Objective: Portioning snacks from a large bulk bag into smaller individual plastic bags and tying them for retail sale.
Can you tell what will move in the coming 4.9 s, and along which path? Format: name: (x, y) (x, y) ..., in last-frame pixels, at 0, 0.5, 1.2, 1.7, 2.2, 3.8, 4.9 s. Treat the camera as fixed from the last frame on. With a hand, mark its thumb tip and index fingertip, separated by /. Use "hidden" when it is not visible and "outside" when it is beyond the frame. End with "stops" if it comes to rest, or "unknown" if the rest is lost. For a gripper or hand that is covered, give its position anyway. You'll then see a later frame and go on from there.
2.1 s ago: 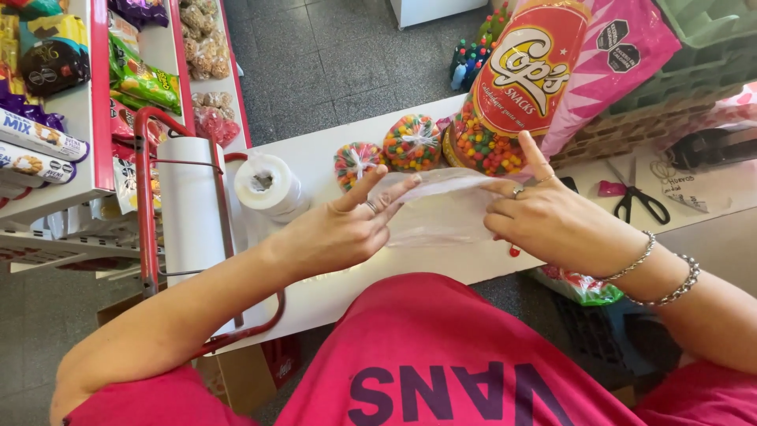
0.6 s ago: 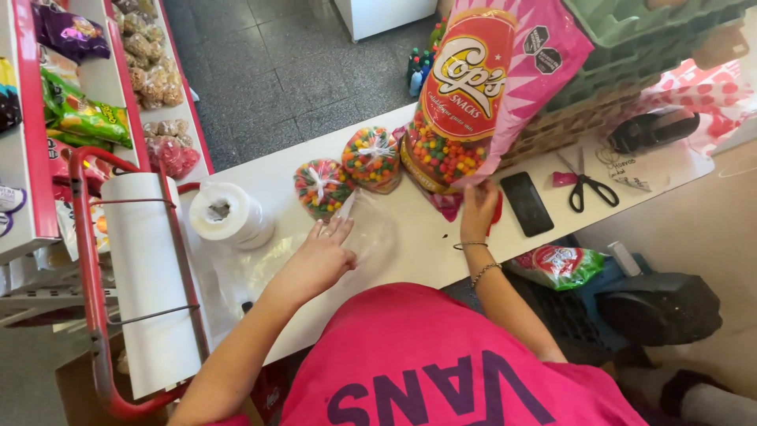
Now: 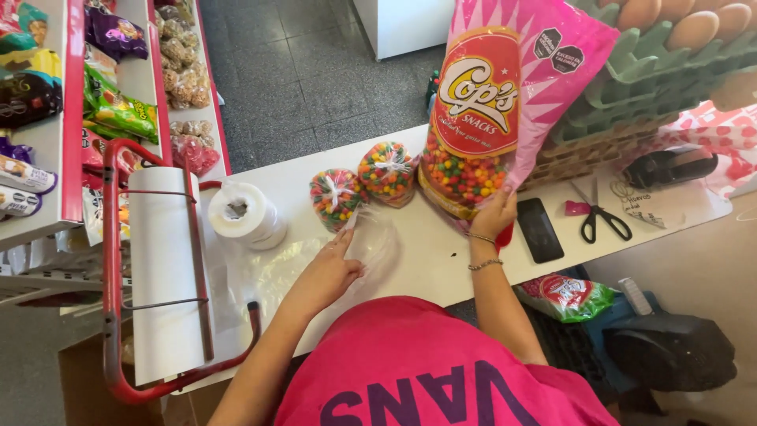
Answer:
small clear plastic bag: (371, 241) (361, 244) (376, 223) (386, 239) (383, 251) (366, 250) (363, 247)
large pink Cop's snack bag: (499, 104) (550, 166) (540, 246) (526, 248) (513, 249) hidden (490, 227)
left hand: (359, 274)/(361, 273) (361, 269)/(358, 265) (360, 266)/(352, 271) (368, 274)/(373, 271) (363, 268)/(367, 269) (337, 266)/(342, 264) (334, 239)/(332, 233)
right hand: (507, 187)/(499, 185) (649, 245)/(625, 258) (665, 252)/(649, 258) unknown

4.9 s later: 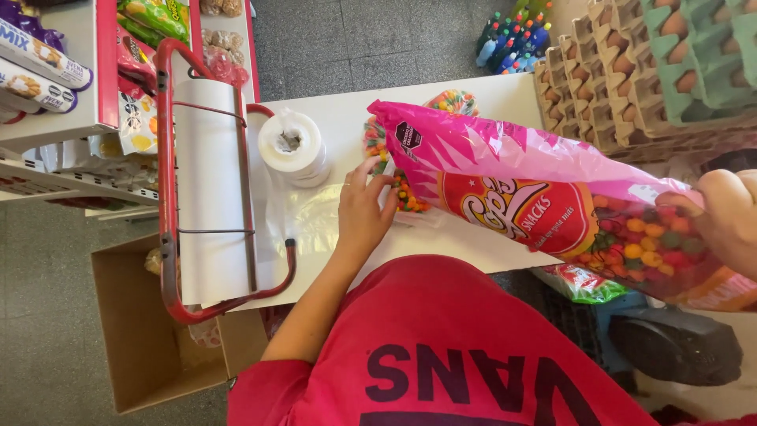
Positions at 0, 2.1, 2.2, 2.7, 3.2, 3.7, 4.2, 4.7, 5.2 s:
small clear plastic bag: (408, 199) (403, 195) (403, 195) (403, 190) (421, 198) (416, 198) (428, 191) (435, 191) (463, 199)
large pink Cop's snack bag: (562, 201) (629, 87) stops
right hand: (658, 202)/(714, 213) (550, 186)/(550, 183) (539, 203)/(532, 199) (435, 195)/(444, 184) (462, 197)/(464, 175) (444, 209)/(446, 209) (453, 200)/(452, 195) (459, 202)/(458, 201) (543, 215)/(522, 204)

